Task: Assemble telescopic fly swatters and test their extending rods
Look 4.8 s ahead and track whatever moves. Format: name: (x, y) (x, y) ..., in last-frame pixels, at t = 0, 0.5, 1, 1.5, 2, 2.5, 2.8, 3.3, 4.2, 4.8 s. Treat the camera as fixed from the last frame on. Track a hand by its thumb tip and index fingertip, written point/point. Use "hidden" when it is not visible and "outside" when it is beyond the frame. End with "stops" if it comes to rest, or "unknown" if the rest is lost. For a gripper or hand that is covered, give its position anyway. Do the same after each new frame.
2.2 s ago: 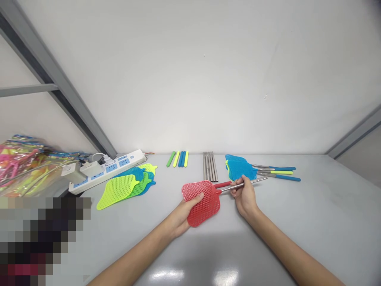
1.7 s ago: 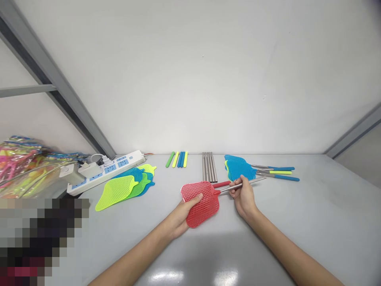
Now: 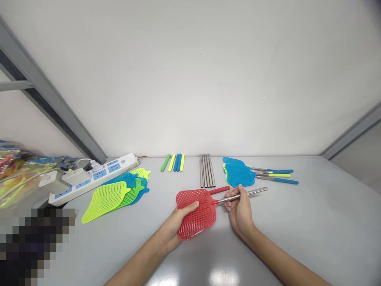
red fly swatter head: (196, 213) (189, 205) (186, 207) (188, 208) (188, 205) stops
telescopic metal rod: (242, 195) (238, 191) (237, 196) (237, 196) (237, 196) (237, 195) (236, 196) (236, 194) stops
left hand: (199, 202)/(205, 199) (189, 193)/(194, 192) (189, 196)/(193, 194) (190, 195)/(194, 194) (192, 196)/(193, 196) (190, 195)/(192, 195) (190, 194)/(193, 194) (190, 195)/(194, 196) (185, 189)/(191, 191) (185, 190)/(190, 191)
right hand: (240, 186)/(235, 195) (228, 185)/(229, 200) (225, 190)/(233, 211) (225, 191)/(232, 211) (225, 189)/(233, 210) (225, 189)/(233, 209) (225, 189)/(232, 208) (225, 188)/(231, 205) stops

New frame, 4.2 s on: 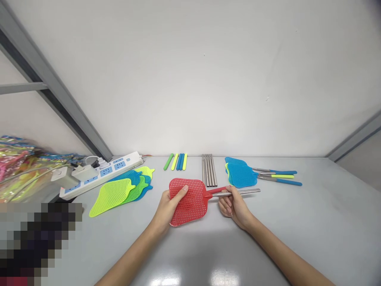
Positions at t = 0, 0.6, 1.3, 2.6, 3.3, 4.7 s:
left hand: (187, 187)/(193, 188) (187, 187)/(192, 189) (187, 187)/(193, 188) (184, 187)/(189, 192) (189, 191)/(190, 198) (186, 188)/(191, 191)
right hand: (226, 186)/(233, 204) (226, 186)/(233, 204) (226, 186)/(233, 204) (223, 188)/(224, 209) (223, 188)/(224, 209) (223, 186)/(219, 206)

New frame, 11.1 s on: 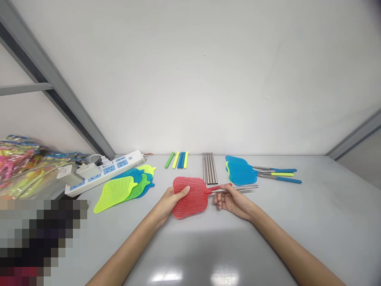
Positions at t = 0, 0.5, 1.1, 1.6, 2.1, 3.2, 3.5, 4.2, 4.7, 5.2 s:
red fly swatter head: (190, 197) (189, 197) (189, 198) (189, 197) (190, 201) (170, 213) (165, 214) (156, 210) (151, 205) (151, 199)
telescopic metal rod: (235, 189) (235, 191) (234, 190) (235, 191) (237, 193) (227, 202) (213, 196) (210, 192) (206, 187) (202, 181)
red handle grip: (220, 187) (220, 187) (220, 187) (220, 187) (220, 187) (220, 187) (220, 187) (220, 187) (219, 197) (229, 185)
left hand: (189, 187)/(196, 187) (189, 187)/(196, 186) (188, 187)/(194, 187) (189, 187)/(195, 187) (191, 189)/(195, 189) (205, 211)/(208, 214) (201, 205)/(196, 213) (195, 201)/(189, 210) (180, 200)/(195, 192) (177, 195)/(192, 187)
right hand: (222, 185)/(220, 199) (221, 185)/(213, 197) (222, 184)/(217, 202) (221, 184)/(217, 202) (222, 186)/(216, 207) (213, 196)/(206, 222) (228, 180)/(240, 201) (234, 173)/(225, 180) (226, 197)/(223, 196) (230, 185)/(225, 186)

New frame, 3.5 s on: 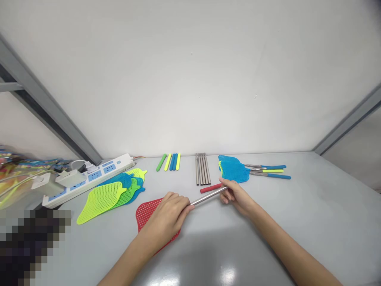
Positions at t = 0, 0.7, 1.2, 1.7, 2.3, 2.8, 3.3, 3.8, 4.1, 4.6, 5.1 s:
red fly swatter head: (155, 221) (145, 217) (140, 212) (140, 206) (140, 208) (138, 212) (144, 211) (147, 210) (153, 211) (150, 213) (149, 214)
telescopic metal rod: (205, 198) (202, 194) (198, 189) (195, 183) (195, 184) (195, 186) (192, 192) (195, 190) (201, 197) (200, 203) (201, 205)
red handle grip: (211, 188) (211, 188) (212, 199) (220, 186) (226, 180) (223, 175) (210, 188) (219, 186) (227, 194) (222, 204) (219, 207)
left hand: (193, 209)/(188, 217) (187, 205)/(182, 215) (172, 204)/(187, 195) (168, 200)/(184, 190) (169, 199)/(186, 186) (170, 200)/(186, 189) (180, 199)/(190, 191) (185, 200)/(193, 190) (189, 205)/(198, 196) (184, 214)/(197, 203) (185, 215)/(198, 205)
right hand: (220, 181)/(233, 201) (226, 173)/(218, 181) (219, 198)/(217, 198) (223, 186)/(217, 187) (227, 179)/(223, 179) (231, 172)/(227, 171) (222, 182)/(213, 182) (232, 172)/(227, 164) (247, 163)/(238, 159) (229, 175)/(219, 169) (224, 177)/(214, 173)

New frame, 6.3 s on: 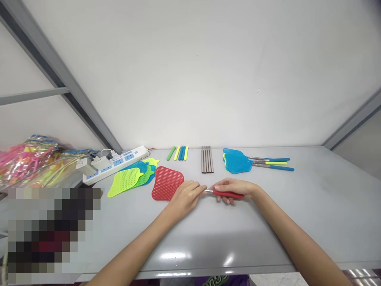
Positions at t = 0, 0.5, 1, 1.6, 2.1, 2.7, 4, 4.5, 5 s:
red fly swatter head: (167, 184) (163, 188) (165, 187) (171, 197) (176, 206) (177, 204) (183, 177) (170, 193) (170, 193)
telescopic metal rod: (208, 191) (207, 197) (209, 195) (212, 184) (209, 181) (211, 184) (215, 177) (208, 188) (207, 187)
red handle grip: (229, 195) (226, 201) (230, 198) (241, 177) (229, 168) (232, 174) (238, 178) (234, 186) (232, 185)
left hand: (204, 193)/(207, 190) (199, 199)/(206, 197) (202, 198)/(208, 193) (195, 189)/(203, 187) (196, 190)/(198, 193) (197, 191)/(199, 196) (208, 193)/(209, 197) (196, 183)/(200, 197) (198, 181)/(199, 197)
right hand: (217, 187)/(212, 194) (214, 196)/(219, 206) (218, 196)/(208, 197) (226, 177)/(224, 182) (226, 180)/(221, 174) (208, 182)/(212, 187) (216, 173)/(212, 175) (204, 185)/(208, 193) (206, 182)/(202, 188)

